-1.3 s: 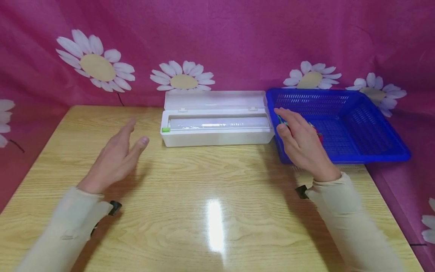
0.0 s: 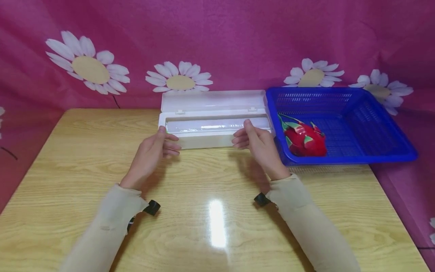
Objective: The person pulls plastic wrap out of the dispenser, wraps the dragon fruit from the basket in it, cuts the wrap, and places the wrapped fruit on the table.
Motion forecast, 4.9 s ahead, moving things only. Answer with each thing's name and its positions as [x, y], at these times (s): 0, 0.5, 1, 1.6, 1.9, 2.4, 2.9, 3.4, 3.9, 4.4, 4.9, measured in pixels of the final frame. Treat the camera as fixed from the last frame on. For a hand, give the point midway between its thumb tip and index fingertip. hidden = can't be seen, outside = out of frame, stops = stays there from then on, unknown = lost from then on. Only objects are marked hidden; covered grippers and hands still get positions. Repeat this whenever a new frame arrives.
left hand: [177, 134] [189, 130] [196, 125] [199, 127] [200, 129] [200, 127] [200, 126] [199, 125] [198, 123] stops
right hand: [242, 128] [241, 128] [241, 122] [240, 125] [239, 127] [241, 125] [242, 124] [243, 122] [244, 120] stops

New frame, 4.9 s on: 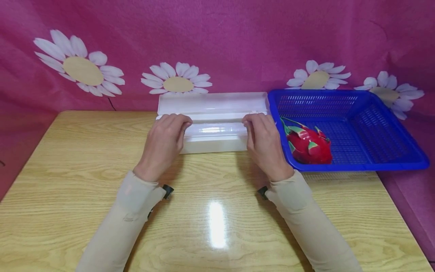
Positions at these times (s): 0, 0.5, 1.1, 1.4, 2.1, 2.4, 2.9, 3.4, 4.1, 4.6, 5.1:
clear plastic wrap: [217, 127] [217, 127] [218, 127] [218, 127] [219, 127] [221, 127] [221, 127] [222, 128] [224, 129] [224, 131] [225, 133]
left hand: [194, 124] [194, 123] [194, 122] [193, 121] [192, 120] [192, 121] [191, 123] [190, 123] [190, 128] [187, 129] [185, 133]
right hand: [246, 121] [248, 119] [250, 118] [251, 118] [254, 117] [256, 117] [259, 117] [262, 118] [268, 119] [272, 121] [277, 122]

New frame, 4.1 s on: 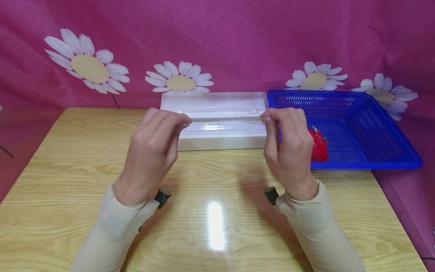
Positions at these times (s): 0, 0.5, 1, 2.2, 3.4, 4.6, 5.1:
clear plastic wrap: [224, 125] [224, 126] [225, 128] [225, 137] [231, 148] [230, 155] [231, 153]
left hand: [192, 123] [189, 124] [187, 127] [184, 141] [184, 164] unknown
right hand: [266, 116] [269, 118] [274, 119] [289, 131] [308, 142] [320, 154] [309, 145]

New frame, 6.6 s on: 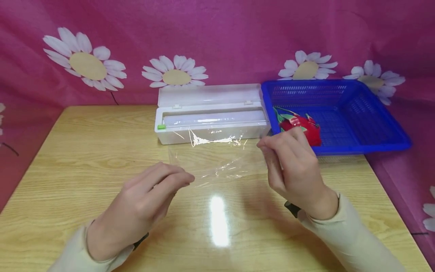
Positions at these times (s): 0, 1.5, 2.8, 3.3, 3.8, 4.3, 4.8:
clear plastic wrap: [217, 155] [218, 177] [220, 182] [220, 184] [221, 185] [219, 181] [219, 181]
left hand: [192, 179] [202, 228] [202, 229] [202, 232] [201, 219] [198, 190] [197, 181]
right hand: [263, 145] [257, 211] [253, 220] [254, 220] [250, 216] [248, 198] [261, 176]

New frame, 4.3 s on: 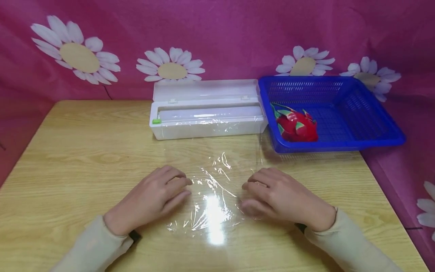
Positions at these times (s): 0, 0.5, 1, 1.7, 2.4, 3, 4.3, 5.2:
left hand: [194, 186] [193, 178] stops
right hand: [245, 194] [258, 172] [273, 153] [287, 129] [289, 116] [287, 115] [284, 123] [292, 117]

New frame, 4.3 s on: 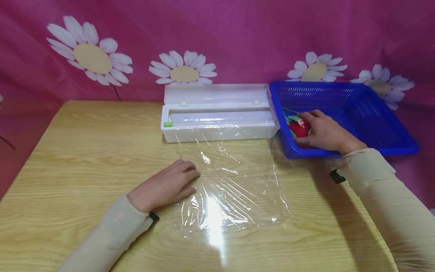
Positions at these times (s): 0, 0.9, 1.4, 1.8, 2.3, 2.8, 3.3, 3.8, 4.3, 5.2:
red and green dragon fruit: [303, 128] [312, 124] [321, 124] [324, 124] [323, 124] [311, 129] [289, 139] [271, 149] [257, 159] [243, 176]
right hand: [295, 128] [303, 122] [311, 120] [314, 118] [311, 121] [298, 129] [282, 141] [265, 156] [253, 165] [242, 183]

